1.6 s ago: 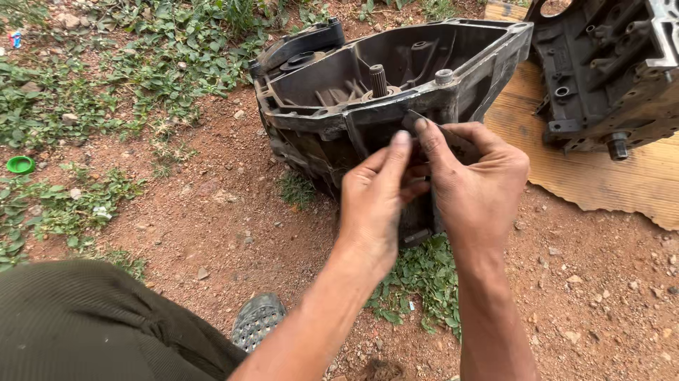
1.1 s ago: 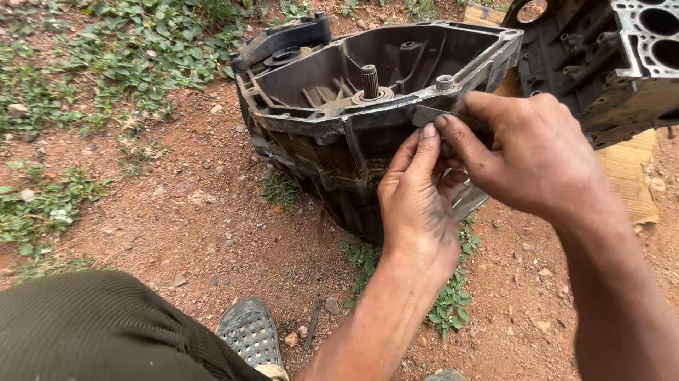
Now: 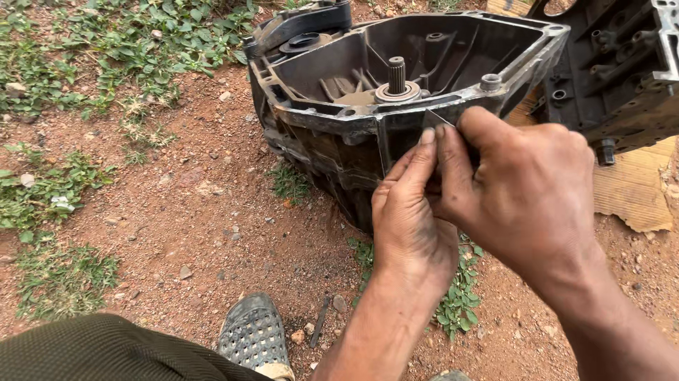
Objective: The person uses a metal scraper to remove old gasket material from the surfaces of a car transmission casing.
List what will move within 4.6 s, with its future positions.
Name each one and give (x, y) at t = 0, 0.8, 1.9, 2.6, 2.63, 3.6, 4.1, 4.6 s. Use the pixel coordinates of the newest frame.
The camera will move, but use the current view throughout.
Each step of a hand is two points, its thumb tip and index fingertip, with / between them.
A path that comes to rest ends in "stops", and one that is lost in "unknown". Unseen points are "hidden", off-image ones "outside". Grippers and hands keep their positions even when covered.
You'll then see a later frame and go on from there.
small flat dark gray scraper piece: (436, 121) (393, 123) (447, 118) (454, 151) (458, 152) (378, 208) hidden hidden
long thin metal scraper blade: (319, 321) (319, 321) (319, 321) (319, 321) (319, 321) (319, 321) (376, 261) (484, 146)
left hand: (424, 145)/(435, 142) (394, 148)/(404, 144) (445, 139)/(458, 137) (443, 155)/(441, 150) (444, 155)/(439, 150) (406, 198)/(407, 196) (420, 177)/(427, 158) (505, 106)/(493, 90)
right hand: (445, 130)/(472, 161) (414, 132)/(437, 154) (461, 121)/(463, 143) (455, 183)/(441, 177) (464, 181)/(452, 173) (376, 284)/(370, 267) (359, 310)/(352, 303) (495, 166)/(494, 154)

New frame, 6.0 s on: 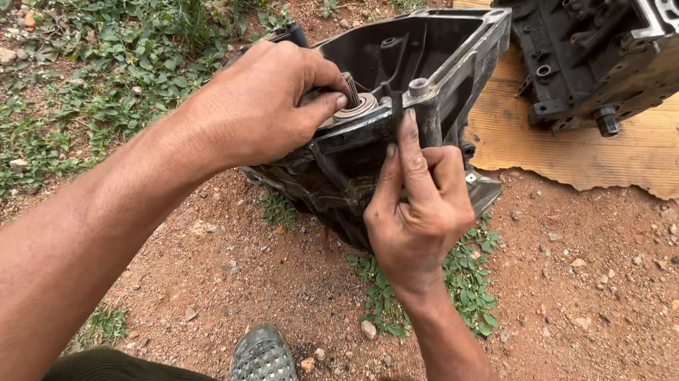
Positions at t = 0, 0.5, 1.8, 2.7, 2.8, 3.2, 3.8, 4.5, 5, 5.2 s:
long thin metal scraper blade: (398, 119) (432, 127) (412, 132) (389, 120) (391, 141) (383, 144) (382, 141) (395, 136) (383, 156) (396, 128)
left hand: (335, 106)/(341, 93) (335, 108)/(343, 95) (334, 102)/(341, 88) (370, 116)/(393, 93) (382, 124)/(404, 100) (375, 118)/(387, 107) (381, 120)/(379, 111) (374, 119)/(372, 110) (413, 95)/(417, 106) (402, 106)/(408, 107)
right hand: (385, 157)/(401, 121) (407, 152)/(431, 121) (385, 180)/(403, 149) (388, 166)/(400, 130) (387, 167)/(398, 127) (384, 162)/(393, 155) (391, 167)/(400, 167) (383, 161)/(393, 165) (381, 155)/(392, 163) (383, 163)/(392, 169)

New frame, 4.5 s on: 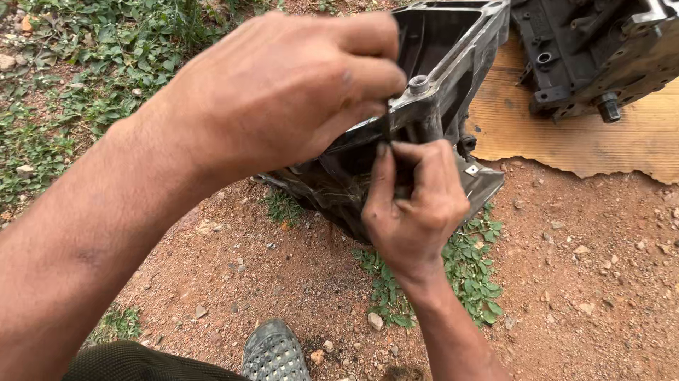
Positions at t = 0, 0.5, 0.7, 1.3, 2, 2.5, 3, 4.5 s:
long thin metal scraper blade: (386, 125) (374, 148) (387, 117) (383, 150) (382, 157) (391, 133) (410, 113) (408, 135)
left hand: (364, 109)/(362, 100) (402, 81)/(406, 93) (391, 94)/(398, 94) (332, 117)/(340, 109) (385, 104)/(386, 98) (366, 98)/(377, 86) (383, 88)/(386, 82) (375, 117)/(378, 103)
right hand: (378, 152)/(388, 156) (375, 146)/(386, 153) (377, 154)/(387, 160) (387, 180)/(397, 177) (385, 159)/(393, 159) (388, 164)/(399, 167) (398, 156)/(406, 158) (400, 172)/(409, 177)

